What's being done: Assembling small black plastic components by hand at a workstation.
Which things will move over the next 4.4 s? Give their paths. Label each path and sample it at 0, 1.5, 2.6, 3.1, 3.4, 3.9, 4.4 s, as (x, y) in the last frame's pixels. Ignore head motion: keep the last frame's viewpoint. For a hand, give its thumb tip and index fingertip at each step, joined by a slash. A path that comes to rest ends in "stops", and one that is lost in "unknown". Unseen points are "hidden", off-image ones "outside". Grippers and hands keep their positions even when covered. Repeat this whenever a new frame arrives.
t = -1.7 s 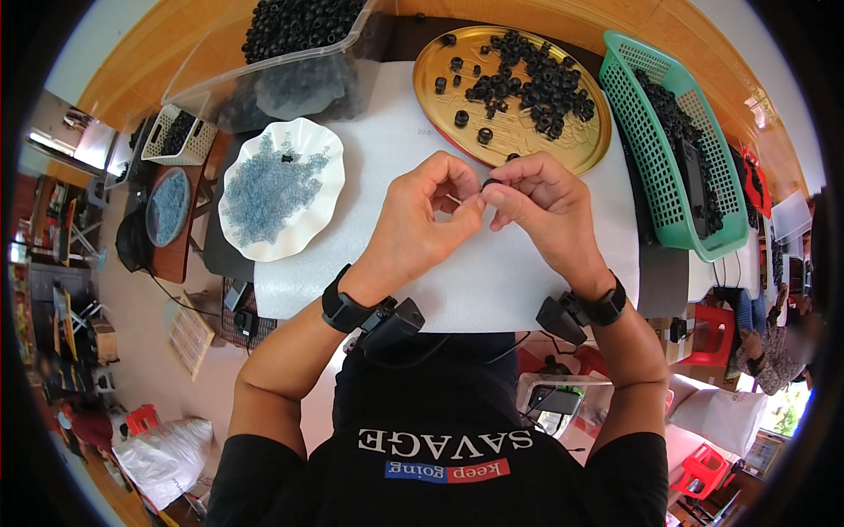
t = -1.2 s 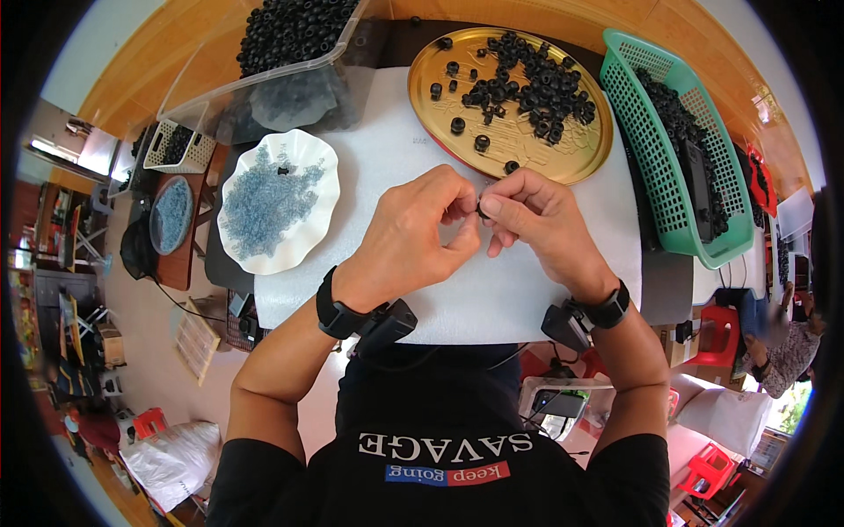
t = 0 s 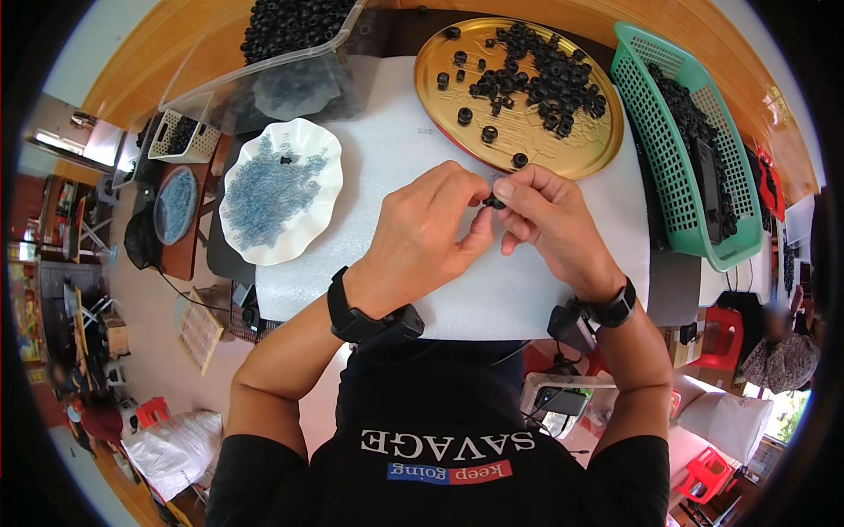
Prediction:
black plastic ring: (498, 200) (496, 201) (509, 185) (512, 181) (505, 187) (494, 184) (457, 223)
small black plastic insert: (489, 202) (492, 195) hidden (471, 156) (435, 163) (416, 133) (416, 133)
left hand: (480, 214)/(480, 197) (483, 219)/(487, 224) (499, 202)/(490, 211) (466, 157)/(475, 195) (431, 160)/(441, 188) (483, 192)/(489, 175) (448, 231)/(448, 220)
right hand: (504, 186)/(503, 195) (504, 206)/(502, 190) (519, 180)/(513, 182) (517, 175)/(514, 173) (515, 180)/(508, 180) (510, 174)/(491, 177) (466, 203)/(445, 198)

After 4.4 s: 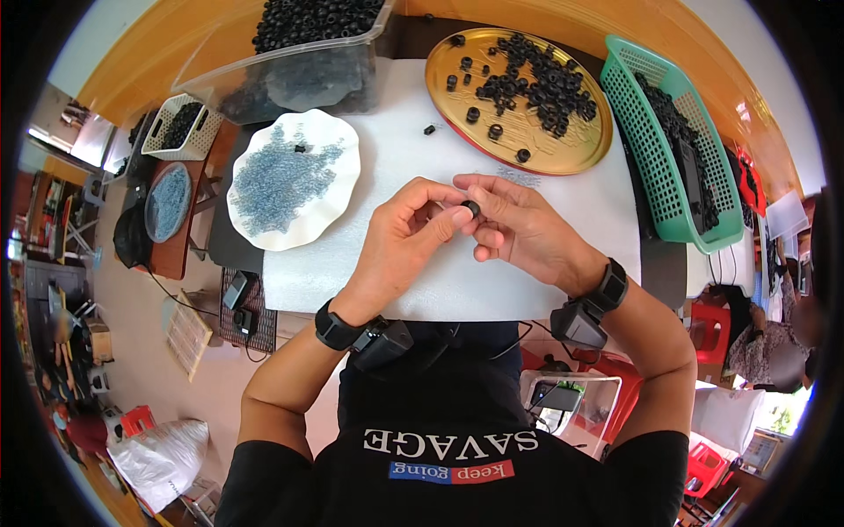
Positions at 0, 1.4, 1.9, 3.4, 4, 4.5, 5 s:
black plastic ring: (471, 208) (435, 185) (433, 187) (488, 143) (489, 149) (503, 183) (451, 189)
left hand: (463, 215)/(462, 206) (429, 191)/(438, 181) (425, 188)/(432, 181) (476, 142)/(489, 137) (489, 163)/(489, 143) (503, 193)/(510, 180) (453, 200)/(454, 192)
right hand: (481, 189)/(456, 187) (453, 128)/(452, 121) (445, 140)/(453, 136) (510, 139)/(504, 134) (507, 146)/(500, 141) (504, 172)/(508, 164) (465, 129)/(466, 126)

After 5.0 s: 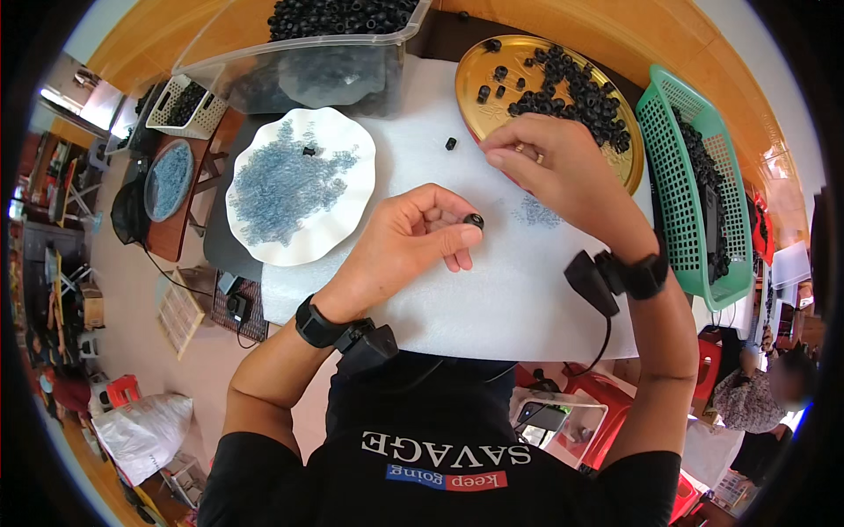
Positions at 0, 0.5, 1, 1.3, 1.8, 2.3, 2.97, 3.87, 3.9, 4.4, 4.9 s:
black plastic ring: (473, 221) (463, 204) (461, 202) (477, 204) (542, 175) (535, 180) (528, 185) (528, 177) stops
small black plastic insert: (451, 144) (467, 144) (485, 145) (497, 146) (568, 170) (550, 177) (540, 184) (538, 177) (539, 177) hidden hidden
left hand: (474, 235)/(476, 223) (464, 215)/(465, 204) (462, 213)/(465, 202) (478, 215)/(483, 205) (537, 189)/(545, 171) (533, 191)/(538, 176) (528, 196)/(533, 185) (528, 187)/(534, 168) (528, 188)/(534, 167) (528, 197)/(529, 170) (527, 193)/(536, 166)
right hand: (498, 155)/(499, 150) (467, 148)/(463, 144) (469, 158)/(462, 152) (509, 149)/(502, 139) (579, 180)/(568, 159) (562, 179)/(553, 165) (551, 188)/(550, 179) (545, 186)/(547, 175) (545, 185)/(547, 174) (550, 182)/(548, 171) (554, 181)/(548, 171)

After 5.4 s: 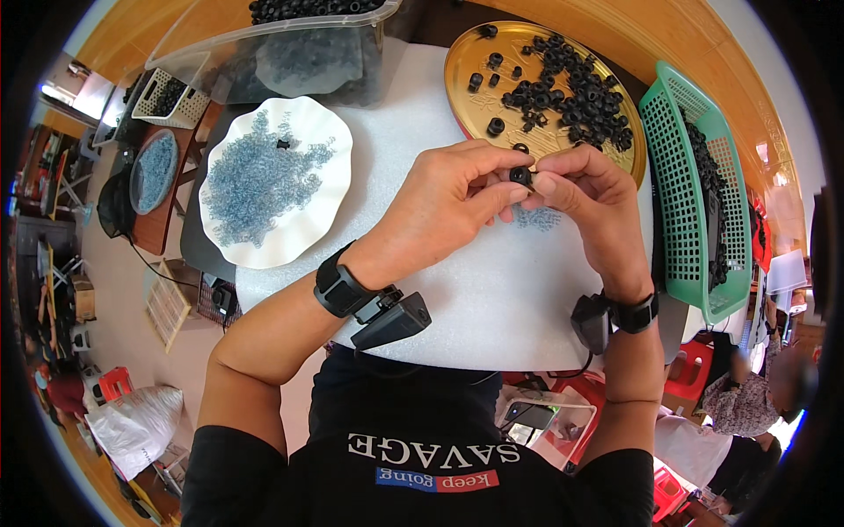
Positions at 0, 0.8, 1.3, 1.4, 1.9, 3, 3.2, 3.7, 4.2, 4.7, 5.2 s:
black plastic ring: (521, 177) (521, 180) (537, 210) (538, 213) (543, 210) hidden hidden hidden hidden hidden hidden
black plastic ring: (551, 188) (551, 188) (551, 188) (551, 188) (551, 188) (551, 188) (549, 184) (549, 179) (532, 178) (524, 179) (453, 86)
left hand: (519, 194)/(530, 169) (509, 197)/(527, 169) (527, 219)/(560, 197) (528, 225)/(562, 203) (531, 220)/(565, 185) (466, 126)/(479, 114) (471, 129)/(485, 116) (521, 193)/(543, 154) (516, 197)/(535, 166) (511, 193)/(527, 166) (451, 104)/(455, 83)
right hand: (546, 183)/(541, 169) (544, 188)/(543, 175) (571, 207)/(518, 200) (573, 209)/(517, 201) (573, 213)/(518, 205) (583, 167)/(572, 159) (553, 194)/(547, 178) (568, 180)/(537, 156) (552, 191)/(529, 122) (539, 182)/(518, 134) (538, 195)/(540, 188)

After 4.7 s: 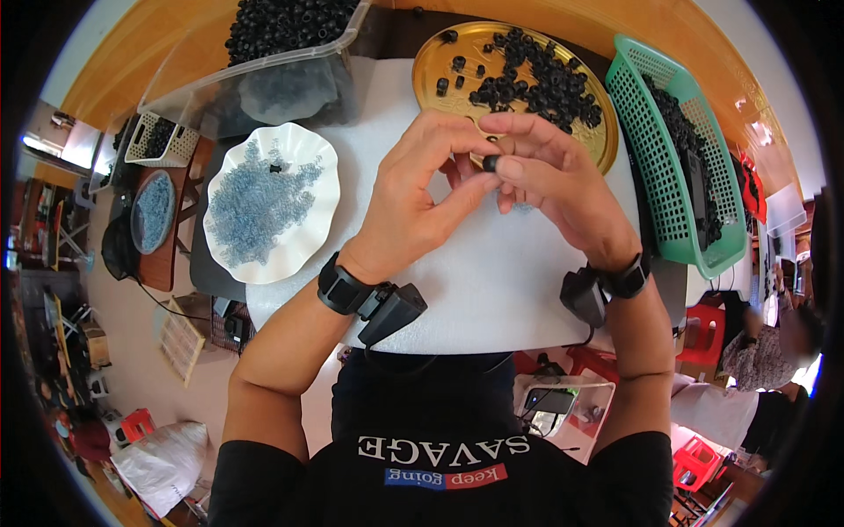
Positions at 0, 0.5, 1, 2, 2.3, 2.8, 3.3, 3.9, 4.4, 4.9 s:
black plastic ring: (491, 163) (414, 92) (388, 82) (488, 158) (493, 169) (504, 191) (501, 183) (503, 187) (495, 170) (475, 141)
small black plastic insert: hidden hidden hidden hidden hidden hidden hidden hidden (533, 117) (505, 108)
left hand: (484, 180)/(493, 152) (417, 109)/(419, 90) (382, 93)/(387, 76) (484, 177)/(488, 148) (486, 183)/(492, 161) (497, 207)/(504, 185) (499, 200)/(503, 179) (503, 199)/(505, 183) (491, 186)/(497, 166) (476, 158)/(478, 131)
right hand: (506, 164)/(483, 126) (512, 178)/(513, 172) (485, 196)/(482, 191) (520, 161)/(513, 146) (513, 174)/(510, 167) (523, 190)/(524, 188) (514, 185)/(517, 179) (538, 102)/(535, 106) (522, 119)/(524, 108) (515, 118)/(504, 97)

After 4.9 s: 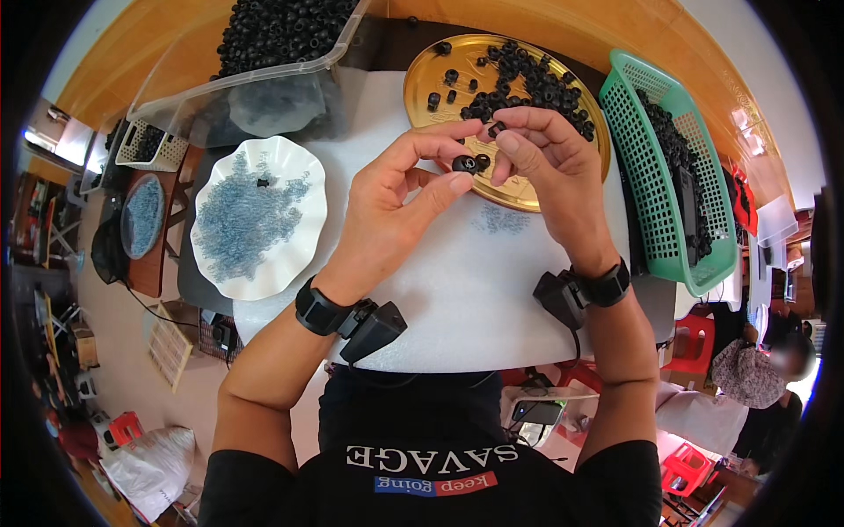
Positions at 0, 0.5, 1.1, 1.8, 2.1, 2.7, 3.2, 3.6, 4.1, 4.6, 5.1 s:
black plastic ring: (464, 165) (472, 174) (469, 170) (467, 174) (466, 170) (484, 193) (489, 212) (494, 215) (481, 202) hidden hidden
small black plastic insert: (496, 129) (490, 143) (489, 162) (476, 173) (485, 180) (500, 193) (507, 210) (512, 216) hidden hidden hidden
left hand: (465, 181)/(468, 153) (471, 191)/(470, 162) (469, 182)/(471, 160) (466, 184)/(472, 166) (466, 186)/(472, 161) (474, 209)/(493, 178) (486, 227)/(503, 197) (486, 230)/(504, 191) (480, 217)/(504, 179) (437, 153)/(441, 119) (426, 146)/(435, 128)
right hand: (506, 139)/(496, 117) (501, 149)/(492, 134) (503, 171)/(492, 151) (490, 180)/(485, 166) (485, 181)/(481, 166) (508, 184)/(498, 183) (521, 196)/(475, 215) (531, 205)/(479, 214) (500, 189)/(463, 199) (733, 128)/(709, 95) (493, 165)/(490, 149)

